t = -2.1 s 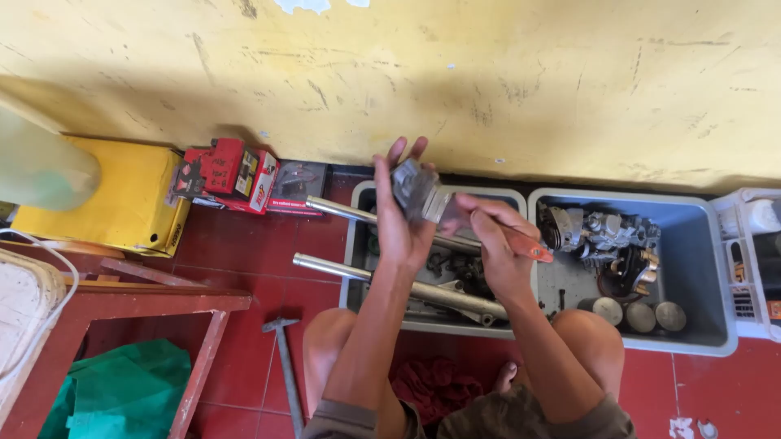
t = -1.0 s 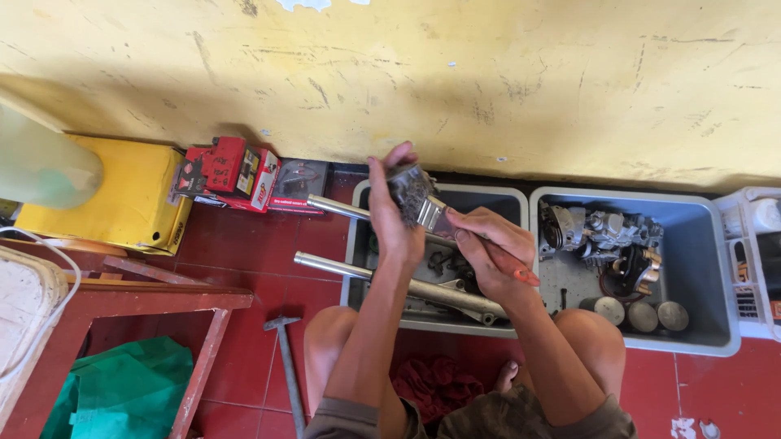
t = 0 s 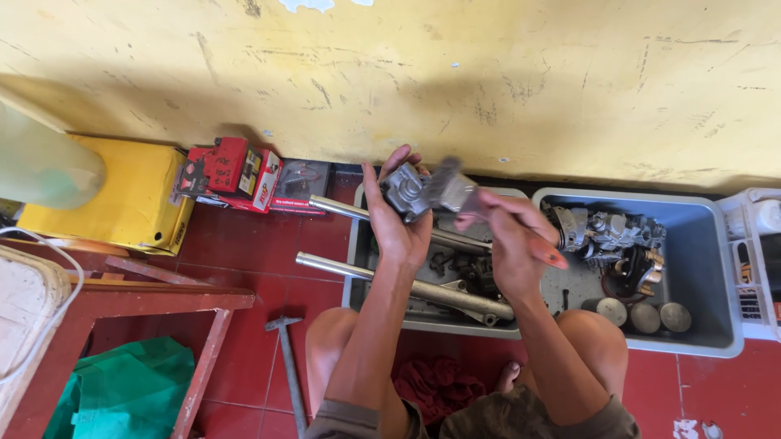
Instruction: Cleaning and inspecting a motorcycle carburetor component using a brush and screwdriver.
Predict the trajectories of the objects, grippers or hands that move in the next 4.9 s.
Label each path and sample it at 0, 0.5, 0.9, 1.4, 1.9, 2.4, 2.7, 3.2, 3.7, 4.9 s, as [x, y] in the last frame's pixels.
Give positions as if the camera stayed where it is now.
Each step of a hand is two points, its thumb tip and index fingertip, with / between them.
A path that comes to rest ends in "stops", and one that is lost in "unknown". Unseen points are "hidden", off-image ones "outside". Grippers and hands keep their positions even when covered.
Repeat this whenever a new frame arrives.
grey metal carburetor part: [406, 190] [408, 193] [428, 195] [440, 201] [447, 207] [436, 201] [449, 195] [437, 197] [437, 198] [435, 215]
orange-handled paintbrush: [491, 213] [479, 219] [486, 212] [518, 219] [494, 204] [517, 208] [517, 194] [507, 208] [504, 215] [529, 219]
left hand: [366, 166]/[404, 148] [366, 167]/[410, 151] [389, 165]/[436, 147] [403, 168]/[452, 151] [418, 169]/[455, 160] [383, 166]/[439, 165] [423, 169]/[443, 154] [422, 167]/[432, 161] [427, 169]/[436, 156] [434, 179]/[460, 167]
right hand: [491, 211]/[478, 196] [483, 214]/[468, 201] [482, 207]/[474, 197] [521, 207]/[504, 207] [488, 205]/[484, 204] [506, 193]/[497, 186] [509, 182]/[501, 171] [493, 198]/[485, 183] [490, 211]/[483, 202] [530, 211]/[516, 210]

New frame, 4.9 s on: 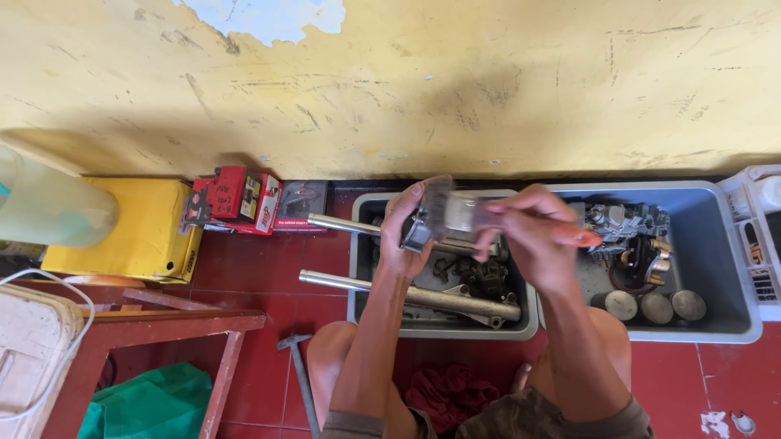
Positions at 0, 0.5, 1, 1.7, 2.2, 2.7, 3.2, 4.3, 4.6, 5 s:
grey metal carburetor part: [421, 224] [430, 221] [435, 223] [424, 241] [414, 229] [417, 215] [446, 203] [403, 220] [409, 244] [403, 250]
orange-handled paintbrush: [506, 221] [536, 207] [530, 195] [538, 225] [532, 227] [494, 213] [486, 217] [445, 227] [442, 257] [436, 275]
left hand: [417, 190]/[441, 176] [420, 192]/[443, 170] [427, 196]/[446, 169] [415, 210]/[440, 225] [395, 207]/[435, 215] [404, 192]/[431, 181] [413, 183]/[433, 171] [414, 220]/[381, 209] [420, 254]/[399, 232] [417, 269]/[408, 242]
right hand: [506, 213]/[494, 213] [533, 199]/[522, 194] [529, 182]/[518, 180] [549, 203]/[521, 217] [530, 224]/[511, 222] [463, 205]/[455, 182] [437, 215]/[450, 186] [427, 214]/[430, 221] [424, 262]/[431, 254] [417, 323]/[413, 324]

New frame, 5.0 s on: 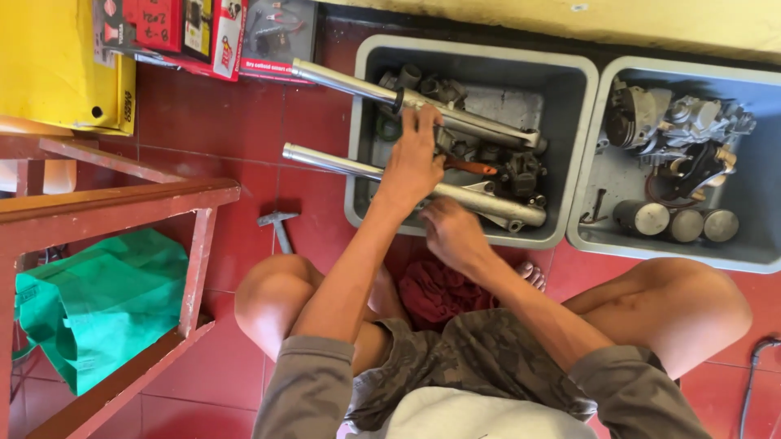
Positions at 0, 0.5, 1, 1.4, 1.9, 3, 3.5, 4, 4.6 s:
grey metal carburetor part: [430, 132] [434, 137] [444, 130] outside outside [422, 9] [423, 16] [416, 13] [436, 16]
long black-handled screwdriver: hidden hidden [433, 222] [653, 51] [498, 201] [490, 222] [489, 230] [489, 231] [501, 232]
left hand: [444, 159]/[440, 123] [431, 164]/[442, 132] [436, 164]/[458, 119] outside outside outside outside outside [398, 4]/outside
right hand: [428, 220]/[424, 220] [408, 213]/[425, 218] [425, 223]/[434, 229] [670, 43]/[627, 119] [497, 184]/[494, 228] [487, 191]/[502, 232] [485, 200]/[505, 243] [485, 196]/[495, 246] [498, 201]/[508, 245]

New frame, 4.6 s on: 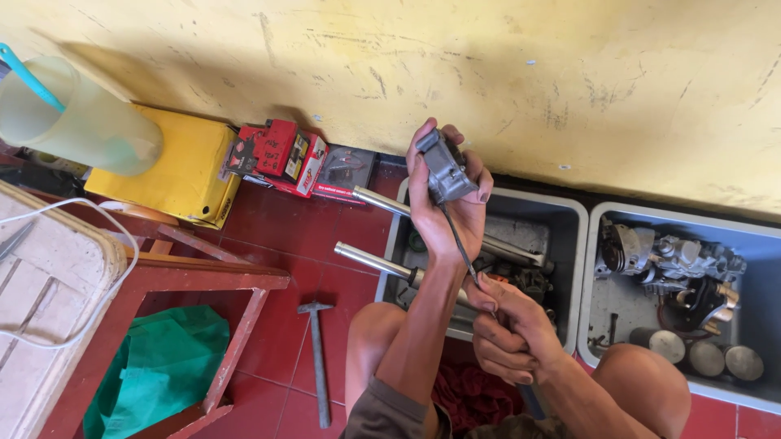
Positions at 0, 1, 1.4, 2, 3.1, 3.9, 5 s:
grey metal carburetor part: [444, 167] [456, 172] [461, 171] [453, 157] [421, 155] [415, 173] [434, 169]
long black-handled screwdriver: [486, 300] [487, 298] [486, 290] [611, 255] [479, 261] [471, 290] [488, 281]
left hand: [424, 160]/[433, 126] [435, 164]/[451, 132] [442, 164]/[454, 132] [427, 153]/[438, 120] [391, 149]/[396, 138] [403, 160]/[392, 157] [424, 164]/[419, 126]
right hand: [484, 278]/[490, 309] [486, 276]/[493, 311] [481, 270]/[491, 306] [634, 219]/[605, 203] [483, 297]/[485, 256] [490, 319]/[466, 276] [515, 308]/[489, 272]

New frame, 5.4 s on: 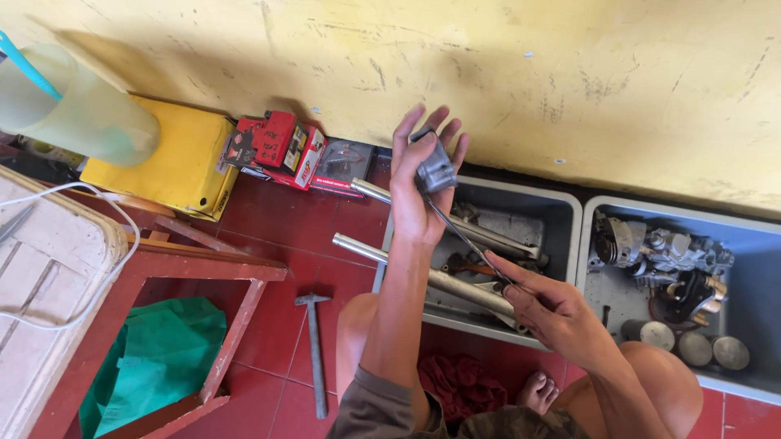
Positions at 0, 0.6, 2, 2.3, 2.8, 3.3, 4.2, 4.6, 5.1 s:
grey metal carburetor part: [432, 162] [430, 169] [447, 185] [447, 169] [441, 157] [443, 156] [439, 156] [449, 153] [467, 174]
long black-handled screwdriver: [488, 262] [488, 267] [518, 283] [512, 260] [511, 238] [520, 248] [502, 245] [508, 260] [511, 263]
left hand: [429, 139]/[421, 111] [411, 132]/[422, 122] [433, 147]/[436, 164] [438, 139]/[442, 154] [432, 131]/[436, 139] [424, 125]/[435, 139] [421, 130]/[433, 141] [430, 121]/[444, 135] [456, 141]/[461, 161]
right hand: [511, 291]/[490, 255] [501, 295]/[484, 257] [536, 294]/[497, 279] [532, 271]/[498, 254] [520, 249]/[500, 229] [529, 250]/[496, 236] [512, 264]/[487, 238] [502, 252]/[512, 284] [508, 260]/[527, 302]

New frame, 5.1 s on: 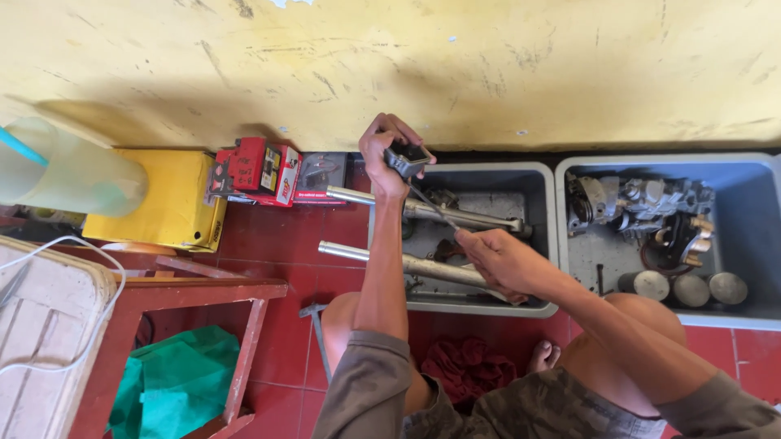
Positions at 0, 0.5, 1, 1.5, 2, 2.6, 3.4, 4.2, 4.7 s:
grey metal carburetor part: [406, 160] [414, 159] [387, 155] [359, 164] [387, 169] [403, 159] [341, 178] [397, 180] [418, 195]
long black-handled screwdriver: [464, 235] [460, 234] [451, 226] [440, 247] [454, 251] [452, 231] [503, 190] [467, 241] hidden
left hand: [388, 132]/[399, 149] [402, 133]/[409, 151] [364, 125]/[381, 144] [327, 138]/[352, 150] [378, 137]/[388, 156] [395, 132]/[404, 145] [305, 151]/[332, 164] [381, 169]/[383, 162] [421, 176]/[408, 177]
right hand: [461, 233]/[484, 269] [462, 236]/[476, 270] [455, 224]/[477, 264] [445, 249]/[471, 287] [453, 248]/[475, 291] [459, 229]/[469, 266] [509, 197]/[504, 244] [459, 242]/[459, 242] [460, 246]/[458, 236]

